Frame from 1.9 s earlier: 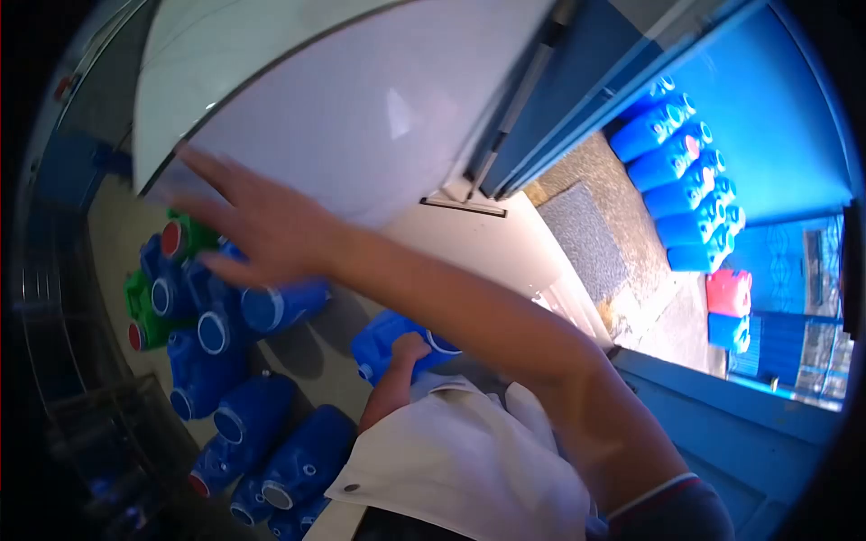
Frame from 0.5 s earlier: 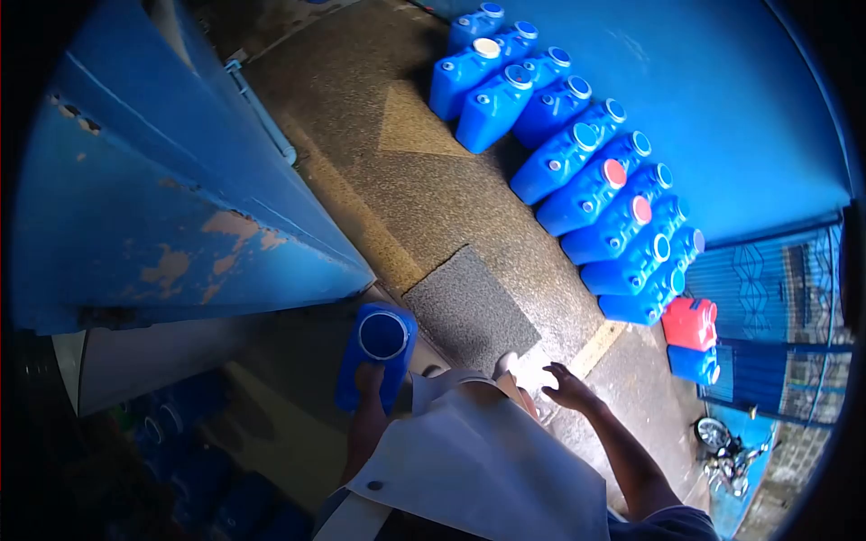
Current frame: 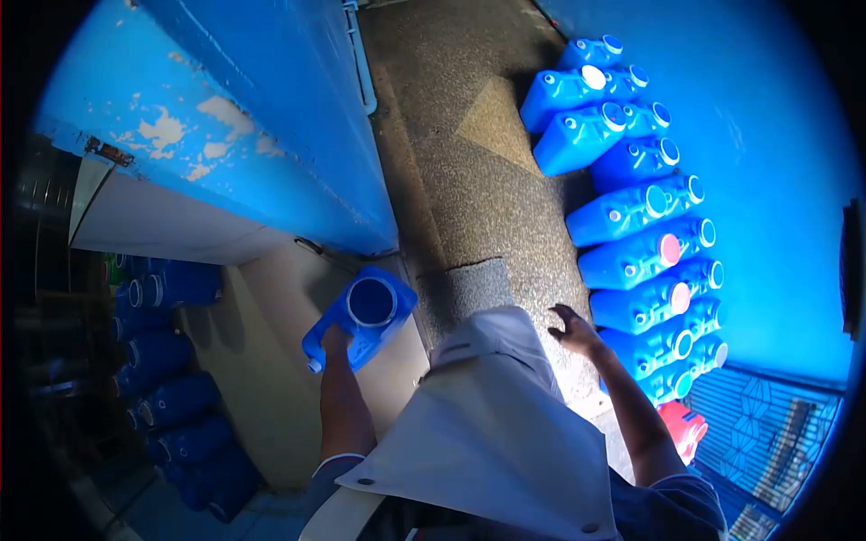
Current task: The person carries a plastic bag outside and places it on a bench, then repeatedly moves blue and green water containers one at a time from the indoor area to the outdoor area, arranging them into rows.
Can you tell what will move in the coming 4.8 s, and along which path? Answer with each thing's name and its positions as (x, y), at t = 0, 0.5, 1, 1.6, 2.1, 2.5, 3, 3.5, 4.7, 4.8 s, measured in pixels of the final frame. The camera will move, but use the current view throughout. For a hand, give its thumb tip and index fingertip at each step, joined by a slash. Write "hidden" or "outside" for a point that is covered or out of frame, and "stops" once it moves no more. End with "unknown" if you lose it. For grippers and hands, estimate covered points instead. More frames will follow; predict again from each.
blue water container with dark blue cap: (360, 319) (362, 326) (435, 278) (490, 140) (500, 70) (523, 53) (544, 60) stops
left hand: (347, 333)/(340, 328) (364, 341)/(357, 346) (456, 265)/(451, 271) (518, 111)/(517, 114) (521, 44)/(519, 44) (540, 28)/(539, 30) (563, 35)/(563, 21) (521, 34)/(502, 22) (327, 504)/(315, 497) (291, 507)/(279, 498)
right hand: (554, 331)/(554, 308) (556, 287)/(555, 277) (583, 226)/(582, 226) (625, 157)/(625, 161) (584, 94)/(600, 109) (584, 96)/(599, 106) (588, 93)/(599, 107) (554, 74)/(555, 75) (326, 451)/(331, 448) (297, 439)/(300, 437)

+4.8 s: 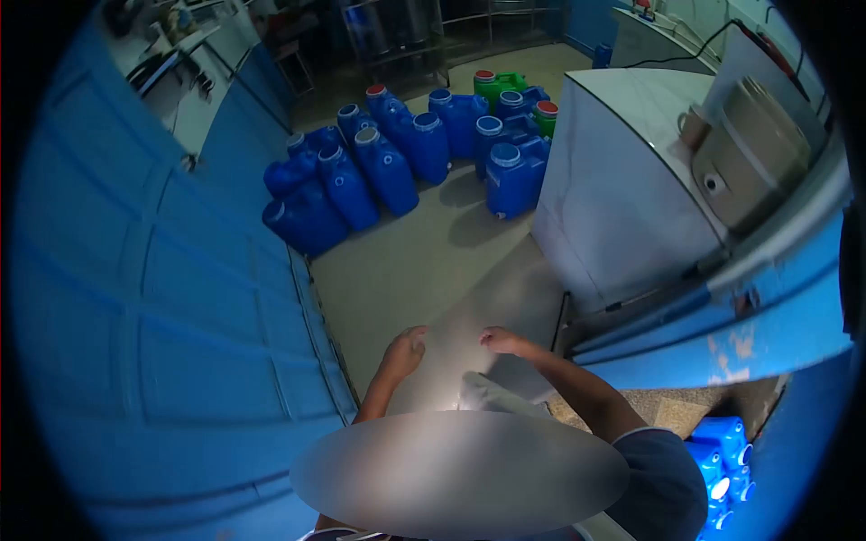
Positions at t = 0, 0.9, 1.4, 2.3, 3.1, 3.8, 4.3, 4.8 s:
blue water container with blue cap: (516, 179) (516, 179) (522, 178) (482, 216) (490, 338) (503, 373) (504, 364) (515, 373)
left hand: (422, 343)/(425, 327) (508, 104)/(508, 104) (535, 132)/(530, 130) (495, 171)/(492, 176) (495, 307)/(497, 314) (520, 362)/(523, 370) (522, 379)/(526, 370) (539, 405)/(530, 401)
right hand: (481, 339)/(478, 338) (565, 59)/(570, 42) (565, 67)/(574, 49) (563, 66)/(568, 50) (521, 249)/(529, 230) (609, 431)/(618, 416) (610, 452)/(619, 443) (607, 493)/(610, 493)

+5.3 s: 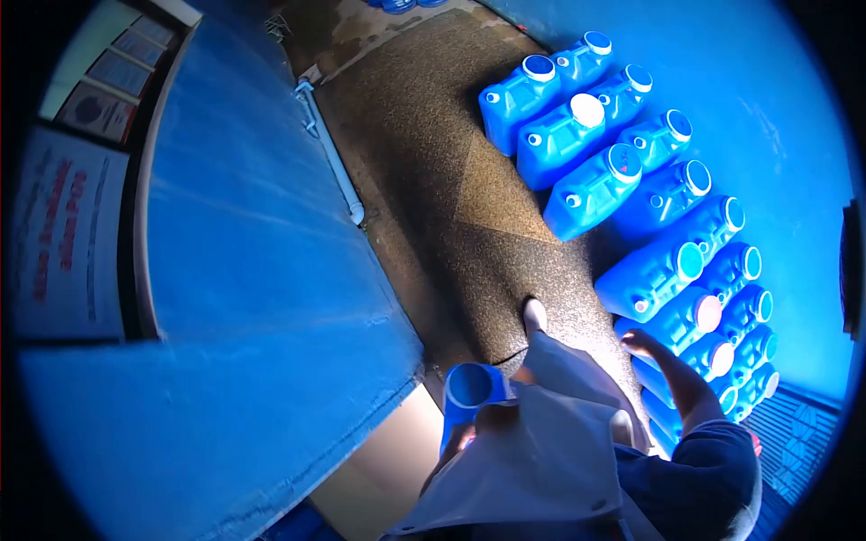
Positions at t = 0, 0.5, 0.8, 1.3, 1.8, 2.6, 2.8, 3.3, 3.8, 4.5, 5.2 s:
blue water container with blue cap: (474, 403) (481, 256) (463, 178) (447, 87) (484, 55) (545, 37) (545, 37) (545, 37) (545, 37) (545, 37) hidden
left hand: (477, 421)/(474, 427) (494, 253)/(493, 258) (461, 164)/(457, 165) (444, 69)/(444, 71) (486, 36)/(485, 38) (525, 24)/(527, 12) (474, 34)/(473, 24) (362, 285)/(364, 286) (472, 457)/(463, 443) outside outside
right hand: (620, 343)/(621, 339) (607, 230)/(615, 222) (562, 141)/(581, 138) (547, 108)/(569, 111) (550, 103)/(567, 106) (552, 105)/(573, 113) (551, 98)/(574, 102) (513, 172)/(515, 173) (512, 410)/(512, 402) outside outside

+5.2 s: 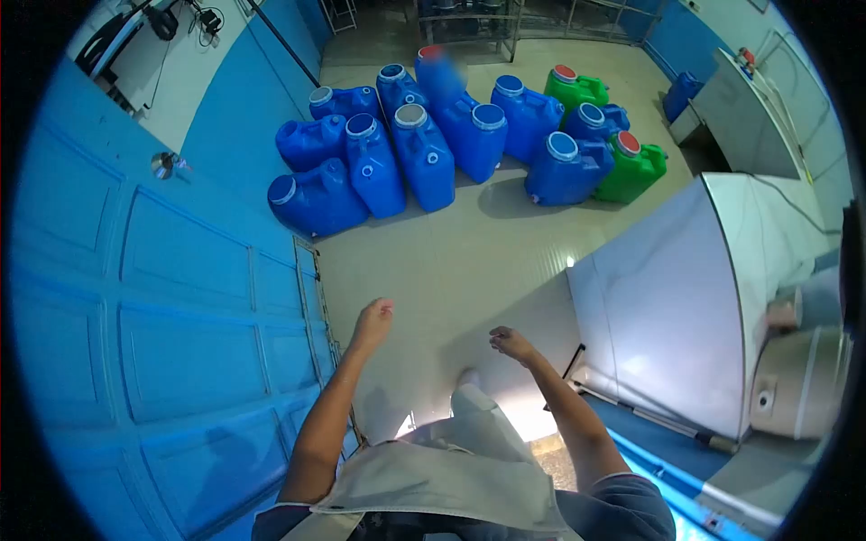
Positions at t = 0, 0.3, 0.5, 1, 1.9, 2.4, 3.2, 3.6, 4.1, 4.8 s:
blue water container with white-rimmed blue cap: (375, 166) (375, 166) (375, 166) (376, 164) (383, 268) (381, 311) (400, 399) (402, 411) stops
blue water container with grey cap: (424, 157) (424, 157) (424, 157) (424, 157) (433, 158) (449, 224) (457, 384) (459, 393) (437, 376) (437, 376)
left hand: (390, 310)/(392, 305) (358, 238)/(360, 233) (361, 182)/(359, 181) (374, 146)/(369, 150) (373, 249)/(366, 252) (373, 308)/(366, 308) (393, 416)/(384, 414) (392, 429)/(375, 421) (402, 293)/(399, 293) (325, 159)/(324, 165)
right hand: (494, 340)/(492, 335) (476, 257)/(478, 254) (447, 193)/(452, 190) (421, 139)/(429, 126) (427, 153)/(435, 147) (439, 234)/(450, 227) (448, 412)/(458, 404) (454, 421)/(460, 414) (499, 271)/(500, 272) (489, 162)/(491, 166)

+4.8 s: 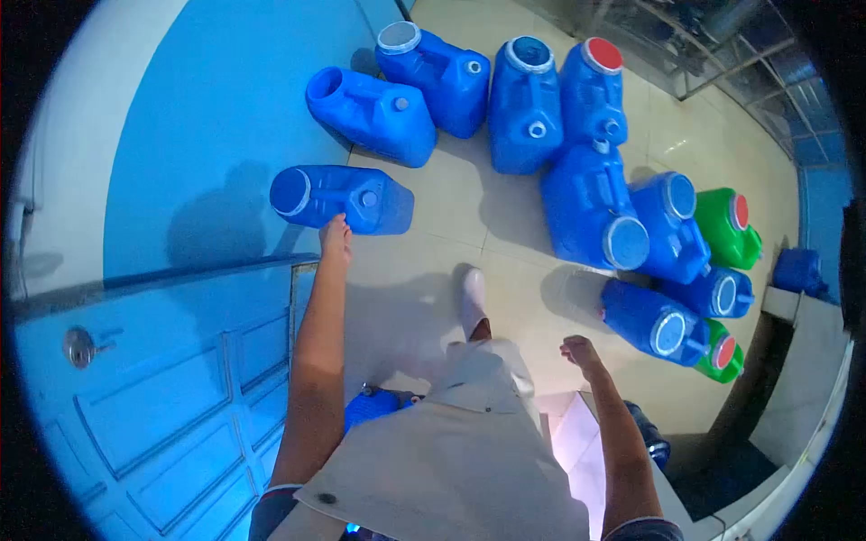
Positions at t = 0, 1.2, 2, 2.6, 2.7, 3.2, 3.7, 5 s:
blue water container with blue cap: (342, 200) (386, 296) (363, 368) (356, 357) stops
blue water container with blue cap: (593, 207) (593, 207) (593, 207) (593, 207) (593, 207) (580, 208) (521, 282) (439, 371)
left hand: (343, 213)/(341, 218) (369, 320)/(366, 326) (354, 396)/(348, 397) (558, 227)/(571, 211) (625, 194)/(636, 184) (614, 199)/(613, 196) (536, 328)/(529, 322) (416, 313)/(410, 317)
right hand: (565, 342)/(565, 344) (534, 362)/(532, 358) (502, 382)/(503, 379) (651, 328)/(651, 318) (670, 319)/(673, 304) (665, 325)/(667, 306) (663, 346)/(672, 322) (629, 277)/(628, 261)

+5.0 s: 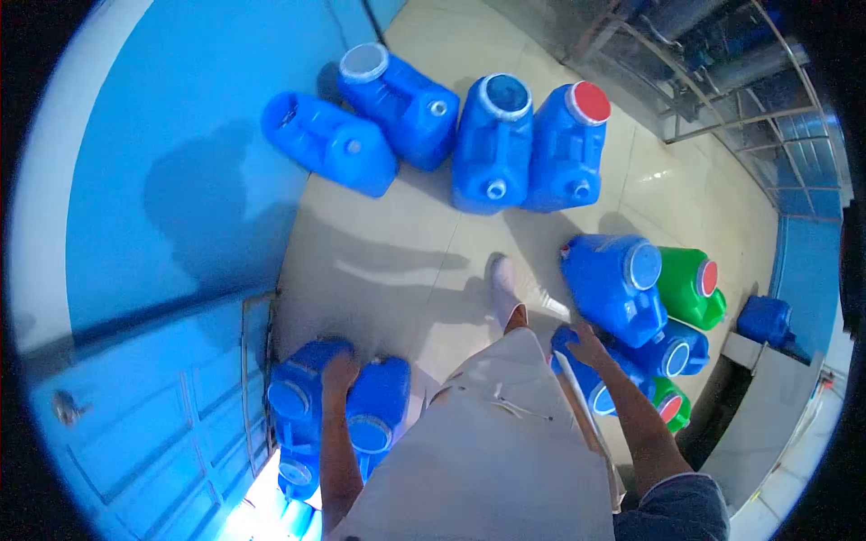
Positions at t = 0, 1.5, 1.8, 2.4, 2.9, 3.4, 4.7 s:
blue water container with dark teal cap: (492, 143) (393, 306) (352, 325) stops
blue water container with pale grey cap: (399, 104) (399, 104) (399, 104) (399, 104) (401, 89) (446, 136) (440, 459)
left hand: (356, 361)/(350, 362) (382, 329)/(379, 325) (339, 357)/(335, 355) (346, 163)/(344, 163) (407, 70)/(408, 75) (458, 147)/(457, 152) (460, 459)/(459, 453)
right hand: (570, 346)/(573, 329) (414, 312)/(441, 285) (348, 322)/(359, 287) (499, 200)/(506, 179) (581, 147)/(588, 115) (589, 153)/(595, 124) (470, 426)/(473, 402)

